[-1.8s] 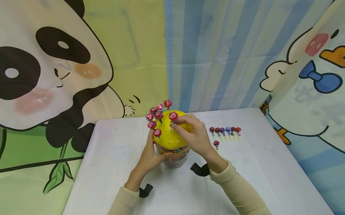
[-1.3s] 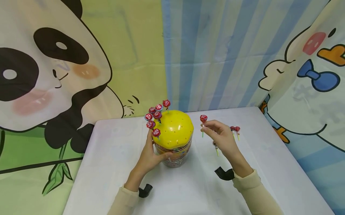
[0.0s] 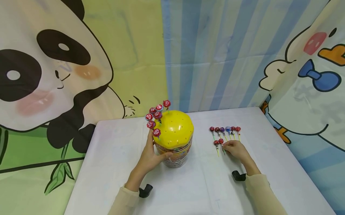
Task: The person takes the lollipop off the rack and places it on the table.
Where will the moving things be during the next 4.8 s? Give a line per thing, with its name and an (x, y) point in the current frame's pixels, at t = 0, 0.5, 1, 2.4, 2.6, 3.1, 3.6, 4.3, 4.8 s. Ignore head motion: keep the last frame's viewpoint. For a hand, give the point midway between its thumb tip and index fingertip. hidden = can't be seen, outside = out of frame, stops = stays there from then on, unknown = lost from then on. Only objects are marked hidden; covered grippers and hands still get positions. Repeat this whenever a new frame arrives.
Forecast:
red lollipop: (167, 105) (167, 105) (167, 105) (172, 95) (182, 96) (205, 114) (223, 131) (226, 143) (227, 144)
right hand: (222, 148) (224, 145) (203, 121) (172, 104) (180, 106) (204, 122) (223, 138) (227, 149) (229, 149)

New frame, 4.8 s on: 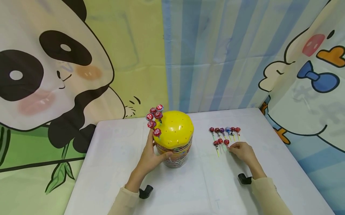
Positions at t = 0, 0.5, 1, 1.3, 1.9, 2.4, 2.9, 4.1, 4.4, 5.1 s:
red lollipop: (157, 133) (157, 133) (157, 133) (157, 133) (169, 137) (170, 135) (182, 129) (234, 139) (235, 144) (234, 145)
left hand: (162, 139) (162, 139) (164, 141) (166, 141) (168, 143) (168, 144) (165, 143) (165, 140) stops
right hand: (229, 149) (217, 136) (195, 135) (180, 140) (171, 143) (170, 142) (180, 137) (234, 143) (235, 148) (234, 149)

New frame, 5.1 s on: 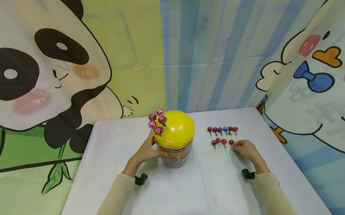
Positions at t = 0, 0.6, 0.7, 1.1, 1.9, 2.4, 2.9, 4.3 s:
dark red lollipop: (162, 121) (162, 121) (162, 121) (162, 121) (162, 121) (173, 115) (205, 117) (239, 144)
right hand: (232, 148) (214, 131) (207, 129) (180, 125) (163, 128) (171, 122) (203, 125) (240, 149)

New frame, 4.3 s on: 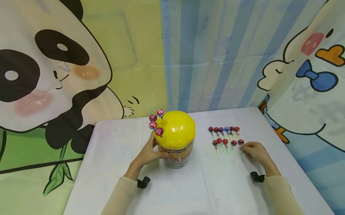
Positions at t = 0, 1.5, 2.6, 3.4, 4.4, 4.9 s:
blue lollipop: (161, 113) (161, 113) (161, 111) (197, 104) (246, 138) (245, 144)
right hand: (241, 149) (179, 116) (160, 117) (194, 111) (244, 142) (246, 148)

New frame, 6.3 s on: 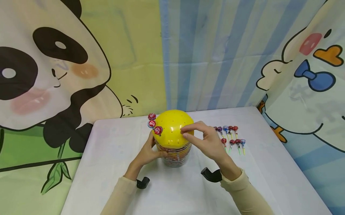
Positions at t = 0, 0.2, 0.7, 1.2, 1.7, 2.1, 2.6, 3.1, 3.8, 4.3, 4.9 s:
dark red lollipop: (158, 130) (158, 130) (158, 130) (159, 131) (170, 125) (199, 124) (218, 137) (242, 138) (241, 128) stops
right hand: (182, 134) (168, 136) (157, 137) (157, 137) (166, 133) (194, 133) (216, 143) (241, 141) (242, 132) (243, 134) (219, 117)

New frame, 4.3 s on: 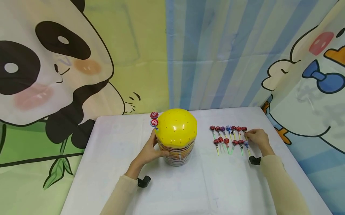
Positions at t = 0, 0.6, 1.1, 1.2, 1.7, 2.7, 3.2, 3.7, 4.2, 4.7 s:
blue lollipop: (154, 123) (154, 123) (154, 123) (154, 123) (155, 123) (179, 122) (217, 124) (244, 132) (255, 141) (251, 144)
right hand: (246, 135) (222, 117) (178, 127) (169, 129) (154, 129) (176, 130) (213, 131) (241, 137) (255, 144) (254, 147)

